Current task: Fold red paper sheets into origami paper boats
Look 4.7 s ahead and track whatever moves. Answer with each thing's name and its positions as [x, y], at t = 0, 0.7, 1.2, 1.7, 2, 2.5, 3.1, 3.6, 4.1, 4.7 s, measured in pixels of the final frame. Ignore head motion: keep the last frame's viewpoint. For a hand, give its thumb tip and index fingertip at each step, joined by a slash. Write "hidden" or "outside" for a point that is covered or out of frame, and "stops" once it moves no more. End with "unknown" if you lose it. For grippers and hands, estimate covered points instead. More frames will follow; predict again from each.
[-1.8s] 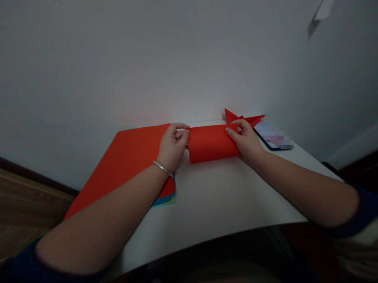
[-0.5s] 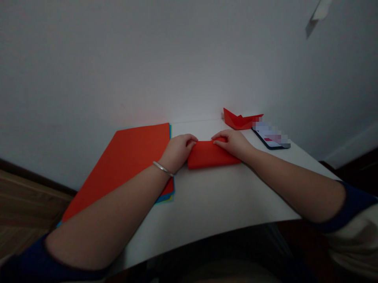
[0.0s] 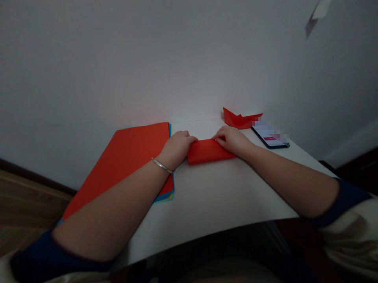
red paper sheet: [210, 151] [207, 150] [207, 150] [207, 150] [207, 151] [207, 151] [207, 151] [207, 152] [206, 148] [206, 138]
left hand: [192, 142]/[197, 142] [200, 151]/[195, 144] [201, 157]/[195, 144] [202, 156]/[204, 147] [202, 159]/[205, 147] [207, 162]/[204, 148] [207, 163]/[203, 147] [196, 167]/[203, 146] [201, 155]/[200, 146] [203, 153]/[204, 148]
right hand: [215, 140]/[211, 141] [207, 153]/[213, 142] [207, 157]/[212, 143] [207, 157]/[212, 143] [207, 158]/[212, 143] [207, 160]/[212, 143] [209, 162]/[213, 143] [214, 163]/[215, 143] [211, 155]/[211, 146] [210, 151]/[206, 154]

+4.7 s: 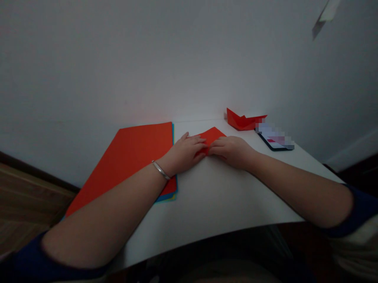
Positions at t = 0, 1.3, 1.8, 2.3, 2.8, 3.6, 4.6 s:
left hand: [205, 154]/[207, 149] [206, 154]/[206, 154] [205, 155]/[206, 155] [208, 153]/[208, 152] [199, 158]/[194, 157] [199, 152]/[193, 149] [195, 145]/[187, 132]
right hand: [212, 153]/[208, 156] [225, 143]/[225, 148] [234, 140]/[234, 143] [217, 150]/[213, 150] [219, 149]/[221, 152] [225, 141]/[231, 143] [225, 142]/[229, 146]

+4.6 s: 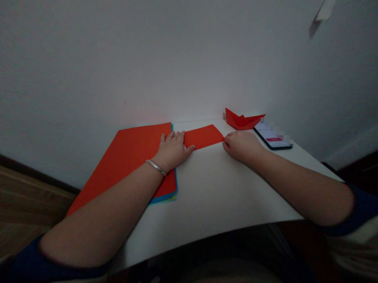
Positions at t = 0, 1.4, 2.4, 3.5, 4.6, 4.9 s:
red paper sheet: [201, 138] [204, 139] [209, 151] [211, 149] stops
left hand: [194, 146]/[186, 132] [202, 168]/[208, 152] [200, 159]/[205, 149] [209, 168]/[210, 152] [214, 166]/[212, 150] [211, 165]/[212, 150]
right hand: [224, 142]/[228, 146] [217, 159]/[206, 158] [227, 160]/[221, 163] [222, 146]/[228, 150] stops

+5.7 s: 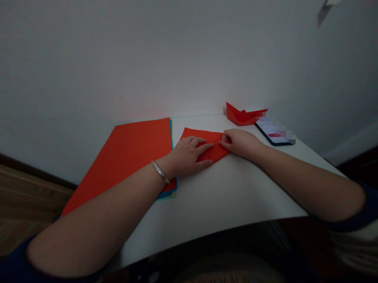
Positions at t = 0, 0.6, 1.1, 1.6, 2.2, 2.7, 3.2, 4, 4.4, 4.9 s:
red paper sheet: [210, 141] [210, 141] [210, 141] [212, 142] [206, 136] stops
left hand: [212, 161]/[211, 145] [212, 162]/[211, 145] [213, 163]/[211, 146] [213, 162]/[214, 146] [211, 154]/[210, 142] [210, 152]/[208, 139] stops
right hand: [221, 143]/[226, 145] [222, 143]/[226, 144] [221, 142]/[226, 144] [221, 141]/[225, 144] [216, 145]/[214, 146] [215, 154]/[211, 156] [217, 149]/[217, 150] [229, 134]/[233, 137] [221, 142]/[225, 145] [216, 151]/[216, 152]

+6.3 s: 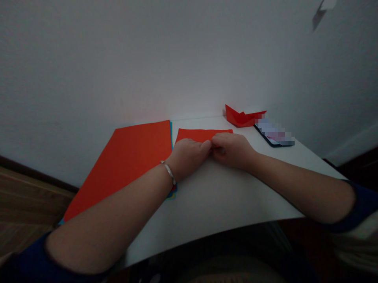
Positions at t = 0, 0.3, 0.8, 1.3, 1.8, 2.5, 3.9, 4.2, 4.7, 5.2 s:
red paper sheet: [204, 137] [204, 136] [205, 138] [205, 140] [204, 139] [204, 134] [203, 136] [203, 135] [201, 134] [197, 133]
left hand: [209, 149]/[204, 149] [208, 148]/[203, 148] [206, 146]/[199, 148] [204, 146]/[196, 149] [202, 143]/[196, 145] [203, 144]/[201, 147] [190, 147]/[191, 147] [190, 147]/[190, 145] [198, 145]/[195, 148] [194, 143]/[190, 145]
right hand: [214, 149]/[214, 151] [217, 147]/[218, 149] [226, 142]/[227, 144] [233, 140]/[235, 141] [236, 137]/[236, 137] [216, 144]/[216, 147] [221, 144]/[217, 146] [222, 143]/[219, 145] [222, 146]/[219, 146] [227, 141]/[226, 141]

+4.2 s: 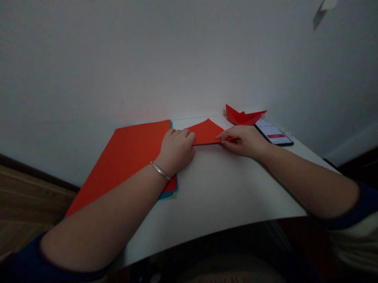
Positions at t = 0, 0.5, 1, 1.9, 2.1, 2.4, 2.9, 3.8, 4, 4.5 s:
red paper sheet: [205, 134] [203, 132] [198, 131] [212, 135] [213, 136] [208, 131] [202, 121] [209, 141] stops
left hand: [192, 145]/[191, 143] [200, 144]/[197, 146] [196, 141]/[192, 143] [198, 140]/[202, 136] [204, 144]/[207, 141] [193, 131]/[193, 131] [180, 122]/[180, 119] [192, 140]/[193, 132] [201, 150]/[201, 143] [198, 149]/[201, 140]
right hand: [224, 141]/[221, 143] [224, 144]/[220, 144] [229, 139]/[228, 139] [228, 136]/[226, 132] [228, 136]/[228, 133] [230, 131]/[230, 120] unknown

